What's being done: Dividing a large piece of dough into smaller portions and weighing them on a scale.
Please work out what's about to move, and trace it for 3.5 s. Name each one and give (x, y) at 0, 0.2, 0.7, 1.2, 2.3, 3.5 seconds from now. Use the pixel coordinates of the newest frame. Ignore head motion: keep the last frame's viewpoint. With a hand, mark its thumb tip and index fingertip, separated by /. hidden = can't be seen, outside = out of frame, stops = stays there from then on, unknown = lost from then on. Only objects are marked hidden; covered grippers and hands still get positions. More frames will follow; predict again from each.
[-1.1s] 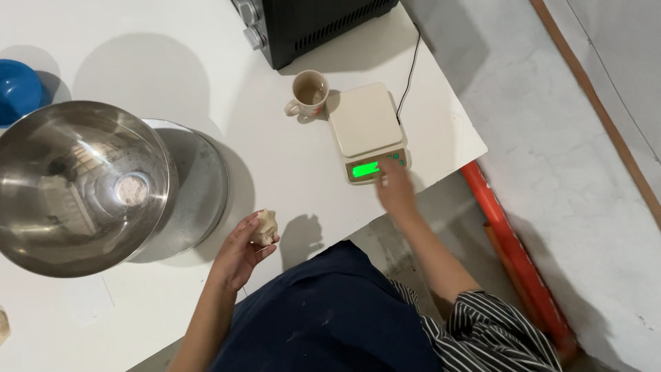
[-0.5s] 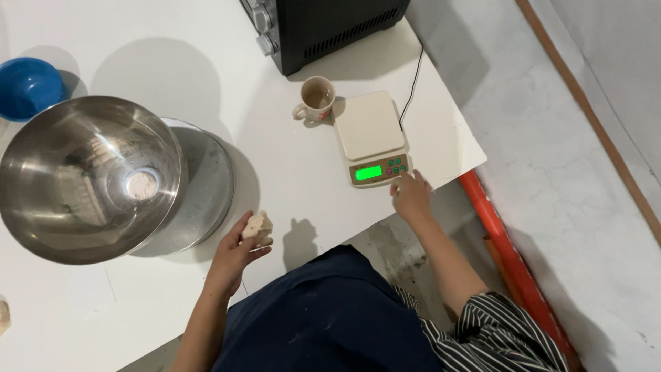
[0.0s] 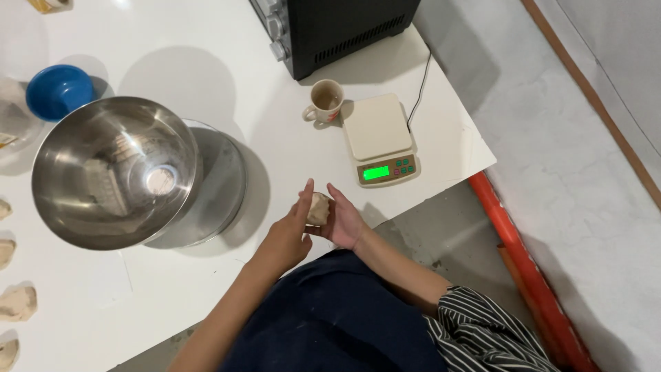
small dough piece: (317, 210) (319, 216) (387, 129) (393, 128) (391, 126) (96, 296)
small dough piece: (7, 353) (7, 353) (7, 353) (7, 353) (7, 353) outside
left hand: (306, 237)/(308, 181) (280, 234)/(276, 188) (263, 263)/(247, 234) (240, 263)/(224, 241) (230, 275)/(218, 260) (79, 319)/(68, 306)
right hand: (333, 184)/(301, 192) (325, 191)/(306, 206) (392, 113)/(390, 100) (503, 95)/(493, 92) (378, 135)/(394, 111) (103, 316)/(72, 318)

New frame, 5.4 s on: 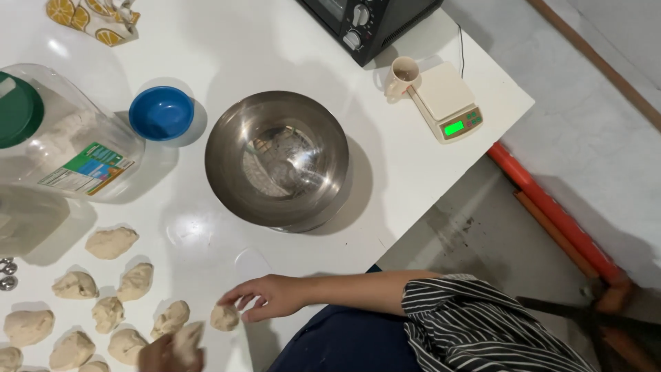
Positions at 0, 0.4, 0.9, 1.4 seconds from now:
small dough piece: (224, 316) (211, 330) stops
small dough piece: (187, 340) (362, 263) (476, 111) (513, 65)
left hand: (204, 369)/(178, 349) (338, 286)/(320, 255) (389, 210)/(376, 193) (377, 221)/(361, 210)
right hand: (246, 323)/(221, 307) (342, 279)/(324, 246) (440, 127)/(440, 106) (474, 81)/(462, 69)

